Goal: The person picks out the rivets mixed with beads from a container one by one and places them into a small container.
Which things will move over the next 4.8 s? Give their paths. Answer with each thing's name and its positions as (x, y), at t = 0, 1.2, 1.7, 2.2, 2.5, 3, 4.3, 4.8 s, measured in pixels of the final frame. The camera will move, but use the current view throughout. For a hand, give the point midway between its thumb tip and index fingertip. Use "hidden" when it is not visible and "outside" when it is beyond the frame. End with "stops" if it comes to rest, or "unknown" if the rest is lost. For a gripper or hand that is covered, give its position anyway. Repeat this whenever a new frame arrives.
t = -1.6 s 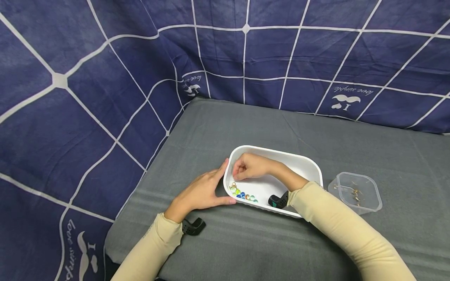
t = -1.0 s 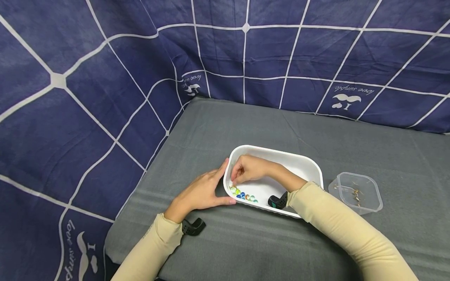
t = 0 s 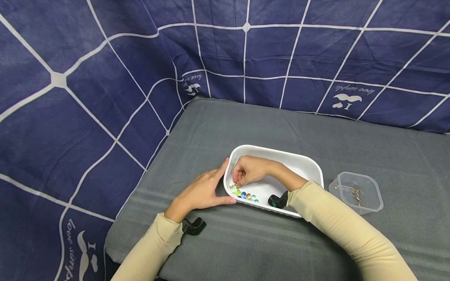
small brass rivet: (236, 185) (237, 184) (237, 181) (237, 178) (238, 174) (240, 169) (251, 159) (264, 156)
right hand: (235, 188) (236, 187) (237, 184) (238, 181) (239, 178) (241, 172) (252, 162) (266, 160)

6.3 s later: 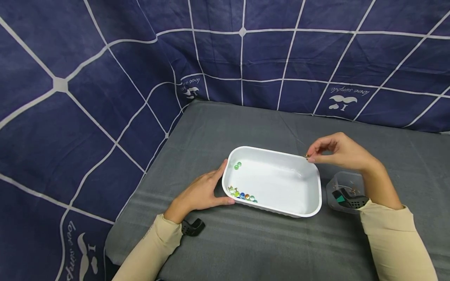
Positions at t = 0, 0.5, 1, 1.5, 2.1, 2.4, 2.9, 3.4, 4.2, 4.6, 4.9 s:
small brass rivet: (307, 157) (319, 157) (335, 157) (354, 159) (377, 159) (385, 161) hidden hidden hidden hidden hidden
right hand: (309, 160) (323, 161) (339, 161) (358, 163) (382, 160) (390, 161) (394, 161) (391, 161) (373, 159) (361, 159) (353, 157)

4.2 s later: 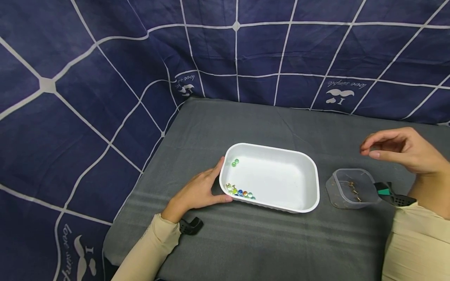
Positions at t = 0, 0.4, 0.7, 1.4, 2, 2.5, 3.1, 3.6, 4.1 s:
right hand: (370, 153) (358, 153) (350, 151) (331, 149) (314, 147) (300, 146) (286, 144) (274, 144) (257, 138)

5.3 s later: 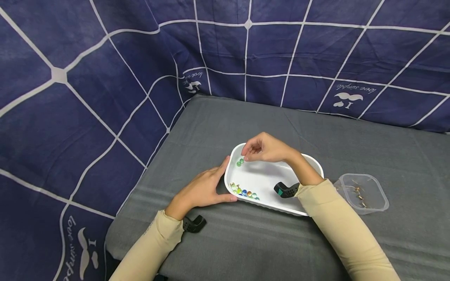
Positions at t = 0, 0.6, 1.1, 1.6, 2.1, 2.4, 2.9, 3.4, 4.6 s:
small brass rivet: (238, 186) (238, 186) (238, 186) (238, 186) (239, 185) (239, 184) (240, 184) (240, 182) (242, 174)
right hand: (243, 160) (240, 169) (239, 183) (239, 188) (238, 190) (238, 190) (238, 188) (239, 187) (241, 178)

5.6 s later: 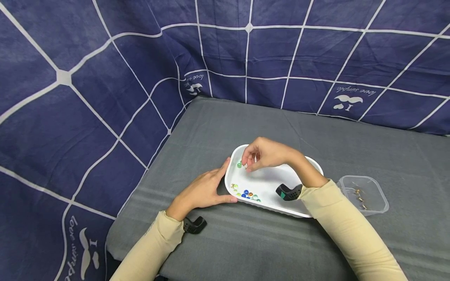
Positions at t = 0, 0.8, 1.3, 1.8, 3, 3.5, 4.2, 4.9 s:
small brass rivet: (246, 167) (252, 163) (259, 162) (267, 161) (294, 157) (310, 158) (334, 157) (361, 157)
right hand: (244, 170) (250, 167) (257, 167) (266, 166) (296, 161) (311, 160) (335, 160) (364, 161)

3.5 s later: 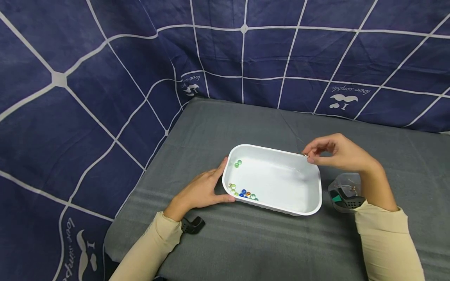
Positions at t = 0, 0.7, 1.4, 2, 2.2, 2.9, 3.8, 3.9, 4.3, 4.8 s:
small brass rivet: (307, 156) (329, 155) (356, 155) hidden hidden hidden hidden hidden hidden hidden
right hand: (307, 159) (331, 158) (359, 159) (375, 162) (379, 161) (372, 161) (359, 158) (358, 158) (350, 157) (336, 155)

